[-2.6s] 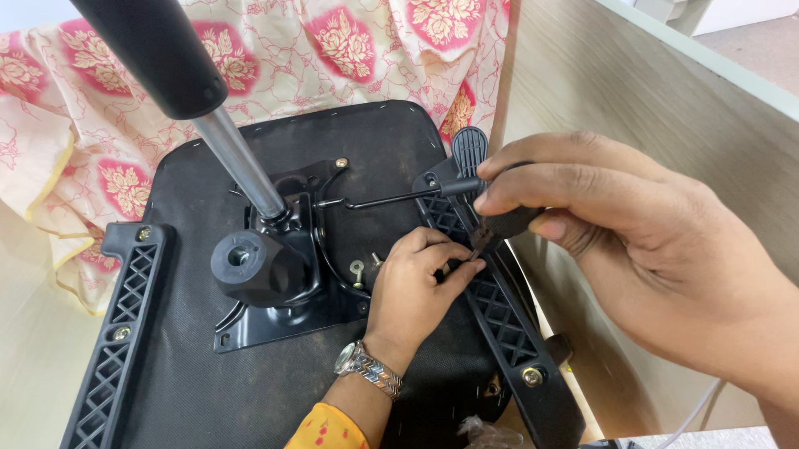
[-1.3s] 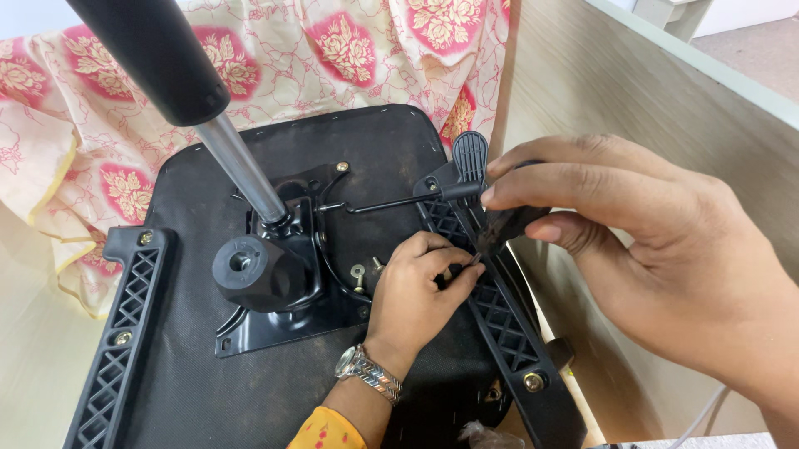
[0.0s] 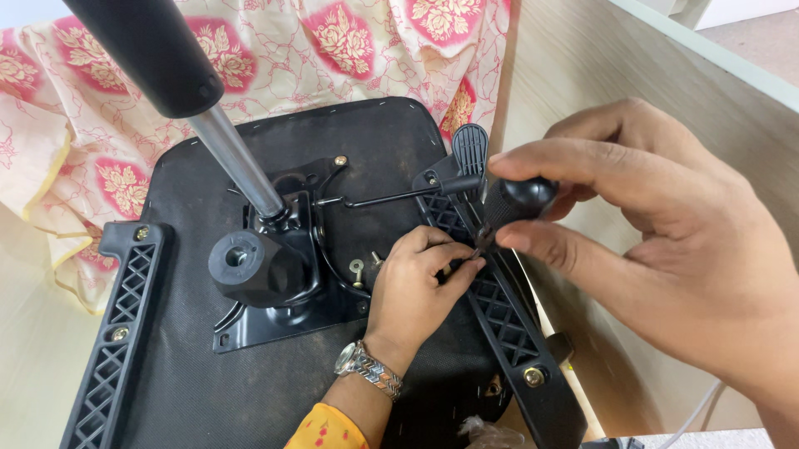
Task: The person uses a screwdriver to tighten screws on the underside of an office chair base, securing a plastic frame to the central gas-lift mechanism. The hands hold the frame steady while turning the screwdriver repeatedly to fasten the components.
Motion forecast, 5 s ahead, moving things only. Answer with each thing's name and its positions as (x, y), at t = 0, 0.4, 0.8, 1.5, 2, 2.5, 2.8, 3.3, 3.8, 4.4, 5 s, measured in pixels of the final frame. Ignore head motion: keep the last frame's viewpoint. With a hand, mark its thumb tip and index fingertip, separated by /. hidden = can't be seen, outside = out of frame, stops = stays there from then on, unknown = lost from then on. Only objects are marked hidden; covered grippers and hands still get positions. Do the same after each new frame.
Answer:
black-handled screwdriver: (509, 207) (509, 211) (505, 215) (504, 216) (502, 215) (502, 216) (500, 224) (500, 219) (501, 216) (503, 213) (509, 211)
right hand: (509, 239)/(504, 164) (544, 213)/(516, 173) (546, 221)/(508, 188) (529, 232)/(505, 186) (534, 231)/(501, 171) (537, 225)/(501, 173) (544, 215)/(501, 189) (506, 247)/(495, 182) (529, 217)/(502, 181) (536, 223)/(500, 172) (525, 220)/(510, 180)

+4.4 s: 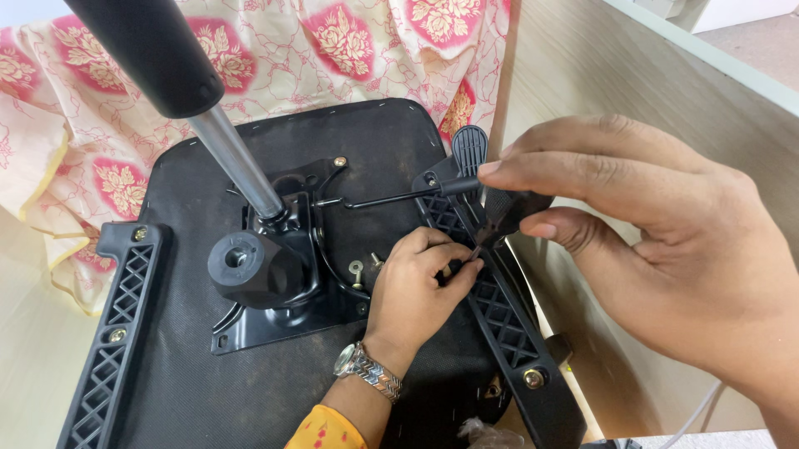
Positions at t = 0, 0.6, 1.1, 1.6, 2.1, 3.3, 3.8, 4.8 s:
black-handled screwdriver: (504, 213) (511, 212) (512, 206) (516, 205) (508, 228) (516, 245) (510, 243) (511, 210)
right hand: (537, 224)/(503, 172) (527, 221)/(513, 181) (532, 227)/(506, 173) (553, 215)/(521, 167) (556, 233)/(505, 201) (559, 242)/(506, 224) (527, 247)/(506, 221) (522, 235)/(502, 169)

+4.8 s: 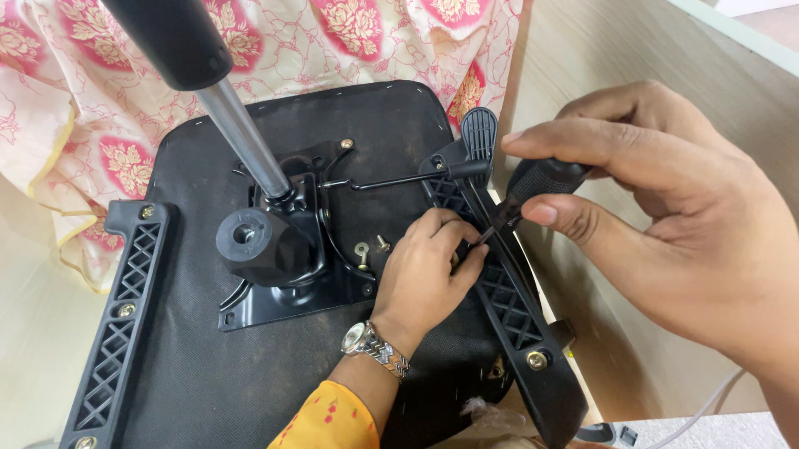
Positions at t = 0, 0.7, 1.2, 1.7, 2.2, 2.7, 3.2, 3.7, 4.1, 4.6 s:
black-handled screwdriver: (527, 186) (527, 183) (529, 186) (535, 182) (530, 182) (525, 181) (522, 168) (506, 91) (485, 90) (465, 73)
left hand: (484, 252)/(472, 243) (484, 251)/(475, 239) (485, 252)/(478, 237) (485, 253)/(476, 240) (484, 252)/(474, 241) (481, 253)/(474, 239) (476, 252)/(468, 242) (430, 199)/(435, 185) (424, 168)/(445, 144) (429, 164)/(443, 159)
right hand: (537, 213)/(520, 142) (529, 223)/(528, 140) (546, 214)/(531, 153) (563, 192)/(546, 142) (539, 212)/(536, 147) (557, 184)/(545, 122) (561, 166)/(555, 112) (535, 59)/(544, 44) (501, 63)/(514, 35) (481, 64)/(475, 16)

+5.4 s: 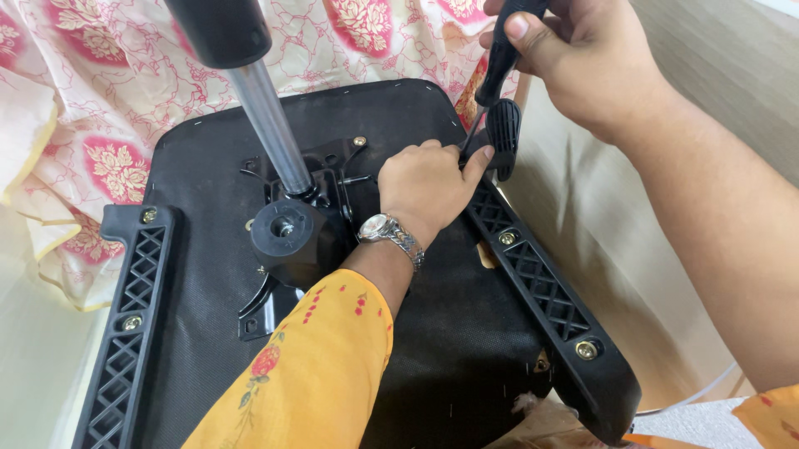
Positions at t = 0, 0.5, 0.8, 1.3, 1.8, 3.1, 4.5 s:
black-handled screwdriver: (501, 60) (507, 55) (514, 59) (508, 68) (497, 65) (508, 86) (519, 70)
left hand: (488, 152)/(450, 171) (489, 156)/(455, 171) (488, 156)/(456, 166) (485, 158)/(454, 169) (477, 154)/(457, 162) (460, 163)/(464, 166) (439, 170)/(466, 159)
right hand: (507, 22)/(496, 1) (528, 20)/outside (517, 18)/outside (517, 48)/(515, 5) (511, 41)/(492, 29) (507, 76)/(499, 39) (551, 52)/(530, 16)

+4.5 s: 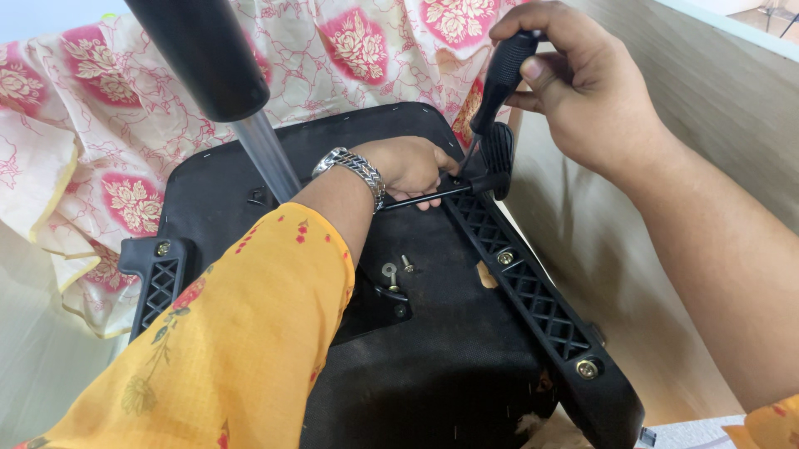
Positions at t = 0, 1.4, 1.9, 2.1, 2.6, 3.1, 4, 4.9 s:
black-handled screwdriver: (497, 87) (492, 83) (494, 85) (493, 86) (492, 91) (486, 95) (484, 99) (489, 88)
right hand: (525, 70)/(501, 38) (506, 76)/(516, 21) (485, 69)/(503, 7) (490, 69)/(495, 15) (486, 78)/(495, 25) (485, 81)/(480, 37) (479, 80)/(475, 36) (498, 81)/(483, 35)

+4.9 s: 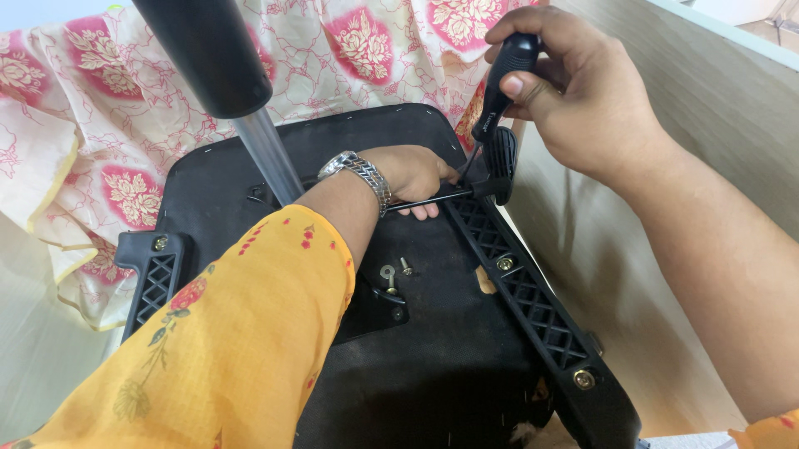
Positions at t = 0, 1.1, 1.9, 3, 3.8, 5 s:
black-handled screwdriver: (498, 94) (509, 96) (555, 109) (566, 147) (560, 148) (538, 180)
left hand: (424, 185)/(462, 179) (422, 186)/(463, 180) (441, 185)/(456, 185) (489, 260)/(496, 246) (491, 260)/(496, 244) (506, 263)/(498, 250)
right hand: (507, 87)/(495, 40) (526, 85)/(516, 36) (558, 84)/(607, 10) (562, 125)/(588, 63) (547, 136)/(569, 65) (511, 179)/(507, 125)

